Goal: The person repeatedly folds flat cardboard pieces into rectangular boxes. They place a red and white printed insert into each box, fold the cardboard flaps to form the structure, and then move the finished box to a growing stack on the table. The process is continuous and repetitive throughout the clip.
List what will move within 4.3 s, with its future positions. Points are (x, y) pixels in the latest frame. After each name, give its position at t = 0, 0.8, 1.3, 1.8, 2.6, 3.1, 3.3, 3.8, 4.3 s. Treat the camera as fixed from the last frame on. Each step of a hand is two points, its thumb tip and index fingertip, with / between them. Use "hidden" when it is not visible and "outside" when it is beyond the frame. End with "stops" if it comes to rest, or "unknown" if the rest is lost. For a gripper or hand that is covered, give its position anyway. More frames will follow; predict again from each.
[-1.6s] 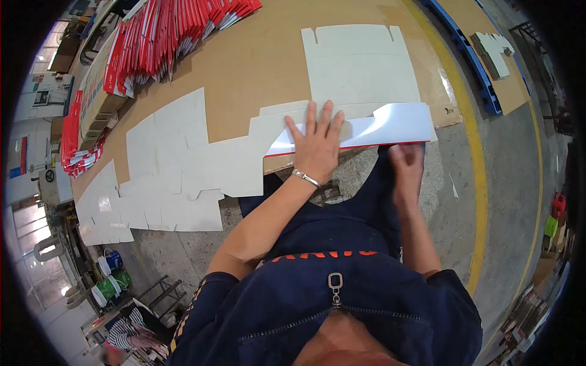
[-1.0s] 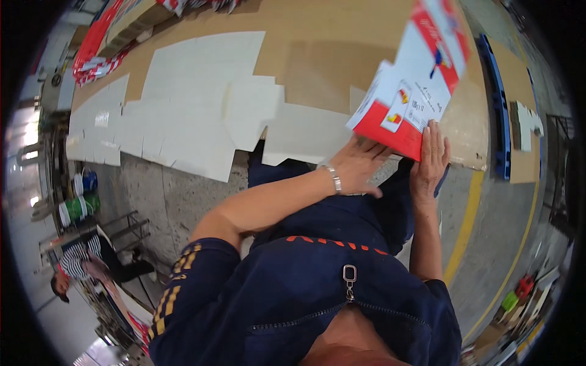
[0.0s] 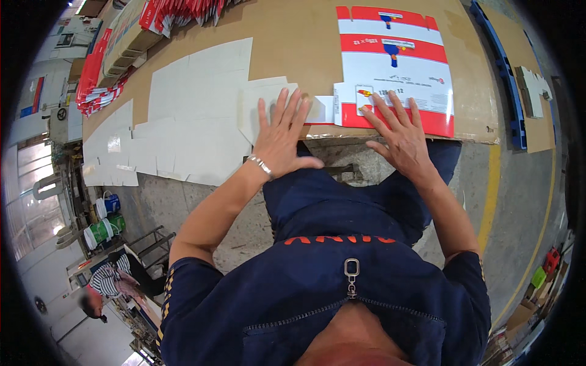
red and white cardboard box blank: (392, 81) (403, 81) (404, 85) (406, 87) (416, 48) outside outside outside hidden
red and white cardboard box blank: (197, 112) (197, 112) (197, 112) (197, 112) (197, 112) (197, 112) (194, 105) (354, 96) (381, 94)
left hand: (316, 155)/(305, 101) (284, 89)/(275, 77) (342, 121)/(345, 86) (345, 122)/(346, 87) (303, 148)/(273, 100) (236, 190)/(220, 163) (222, 171)/(220, 157) (266, 157)/(271, 133) (338, 149)/(341, 134)
right hand: (370, 145)/(365, 108) (391, 145)/(375, 119) (396, 136)/(373, 111) (394, 147)/(377, 122) (475, 109)/(477, 97) outside (285, 66)/(266, 39) (424, 128)/(421, 123) (433, 152)/(468, 126)

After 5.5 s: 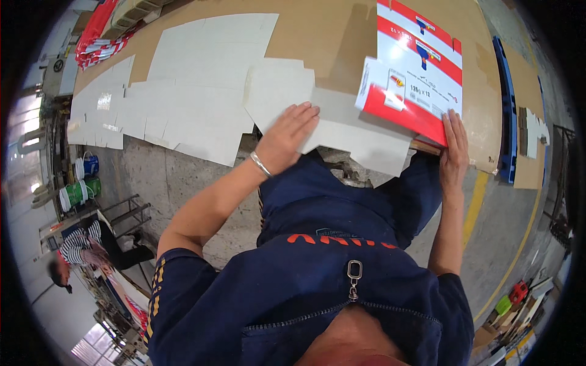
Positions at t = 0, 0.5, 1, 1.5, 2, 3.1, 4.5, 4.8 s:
red and white cardboard box blank: (412, 84) (449, 95) (412, 93) (418, 98) (418, 94) (418, 100) outside outside
red and white cardboard box blank: (203, 82) (203, 82) (203, 82) (203, 82) (203, 82) (203, 82) (221, 76) (385, 99)
left hand: (296, 142)/(319, 118) (327, 98)/(326, 93) (315, 143)/(324, 91) (288, 83)/(252, 71) (345, 121)/(360, 90) (387, 77)/(364, 34) (285, 163)/(281, 130) (299, 141)/(304, 113)
right hand: (450, 138)/(446, 114) (461, 145)/(464, 116) (375, 150)/(380, 107) (375, 160)/(384, 116) (411, 140)/(389, 113) (388, 177)/(390, 154) (323, 134)/(316, 122) (454, 151)/(453, 141)

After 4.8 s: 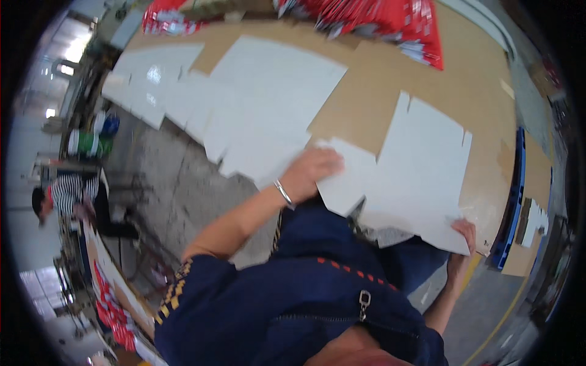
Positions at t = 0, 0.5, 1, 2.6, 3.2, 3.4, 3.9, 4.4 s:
red and white cardboard box blank: (414, 178) (438, 187) (450, 188) (438, 157) (441, 170) (443, 171) (441, 172) (448, 175)
left hand: (326, 190)/(339, 167) (371, 211)/(387, 203) (405, 227)/(424, 197) (356, 167)/(367, 144) (308, 166)/(322, 142) (325, 146)/(300, 110) (348, 129)/(338, 111) (374, 178)/(393, 156)
right hand: (455, 232)/(456, 223) (436, 250)/(464, 237) (417, 235)/(423, 229) (425, 210)/(439, 187) (380, 210)/(393, 180) (382, 211)/(397, 180) (385, 208)/(398, 177) (413, 197)/(407, 171)

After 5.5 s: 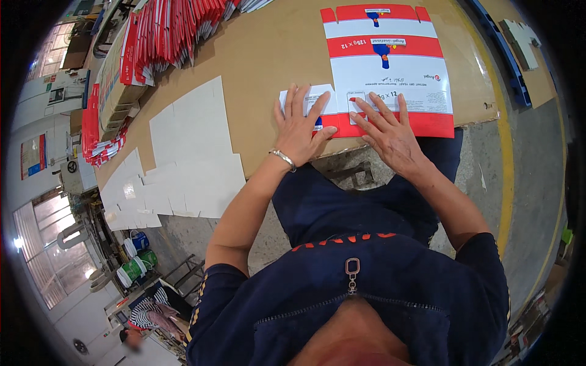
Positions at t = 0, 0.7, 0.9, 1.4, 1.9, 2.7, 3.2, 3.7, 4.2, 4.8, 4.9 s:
red and white cardboard box blank: (385, 81) (390, 82) (366, 69) outside outside stops
red and white cardboard box blank: (190, 146) (190, 146) (190, 146) (190, 146) (193, 143) (368, 85) (365, 77) (426, 98) (349, 76) (370, 62) (383, 46)
left hand: (334, 132)/(325, 97) (342, 107)/(312, 81) (366, 158)/(348, 123) (259, 206)/(220, 188) (226, 200)/(222, 187) (292, 160)/(288, 145) (338, 147)/(339, 131) (394, 163)/(399, 124) (369, 183)/(360, 136) (288, 147)/(285, 143) (288, 136)/(285, 129)
right hand: (365, 139)/(353, 115) (370, 189)/(371, 169) (410, 148)/(410, 140) outside (318, 63)/(315, 48) (433, 149)/(432, 139) (420, 132)/(445, 104) (391, 149)/(385, 144) (410, 123)/(395, 98) (430, 110)/(417, 85) (434, 110)/(419, 82)

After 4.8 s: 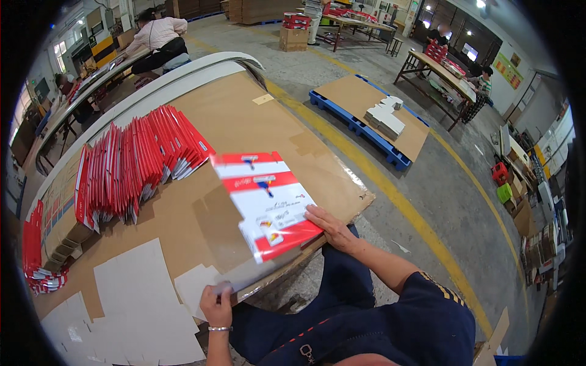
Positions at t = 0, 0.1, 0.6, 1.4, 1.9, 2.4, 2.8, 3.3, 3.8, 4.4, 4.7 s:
red and white cardboard box blank: (270, 210) (275, 195) (262, 227) (262, 227) (266, 226) (265, 226) (263, 229) (273, 188) (202, 138) (198, 143) (198, 143)
red and white cardboard box blank: (139, 297) (139, 297) (139, 297) (139, 297) (139, 297) (139, 297) (139, 297) (139, 297) (139, 297) (194, 279) (244, 244)
left hand: (228, 291)/(225, 289) (225, 283)/(221, 278) (240, 326)/(216, 291) (213, 282)/(197, 267) (245, 282)/(233, 259) (245, 281)/(229, 260) (245, 254)/(218, 229) (257, 293)/(227, 265) (196, 348)/(165, 336) (250, 329)/(242, 320) (224, 320)/(208, 298)
right hand: (322, 226)/(306, 213) (325, 224)/(307, 210) (280, 283)/(258, 260) (293, 262)/(261, 265) (290, 268)/(260, 266) (287, 277)/(265, 267) (288, 276)/(269, 269) (337, 215)/(336, 209) (212, 142)/(211, 139) (245, 313)/(239, 311) (304, 254)/(297, 253)

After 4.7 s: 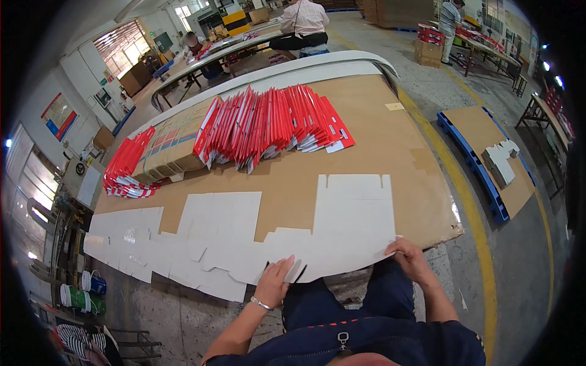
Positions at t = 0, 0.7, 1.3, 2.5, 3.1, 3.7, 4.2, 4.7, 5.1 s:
red and white cardboard box blank: (348, 227) (370, 221) (396, 224) (381, 190) (368, 218) (366, 215) (372, 215) (374, 219) (374, 223)
left hand: (293, 284)/(292, 259) (340, 278)/(344, 266) (379, 281)/(384, 246) (302, 250)/(303, 242) (269, 276)/(275, 258) (282, 235)/(280, 233) (328, 260)/(326, 233) (330, 257)/(330, 234) (333, 256)/(326, 231)
right hand: (394, 257)/(389, 253) (408, 261)/(424, 234) (377, 265)/(369, 266) (402, 241)/(397, 221) (352, 273)/(348, 249) (355, 269)/(349, 246) (373, 249)/(354, 236) (372, 260)/(355, 245) (375, 261)/(355, 248)

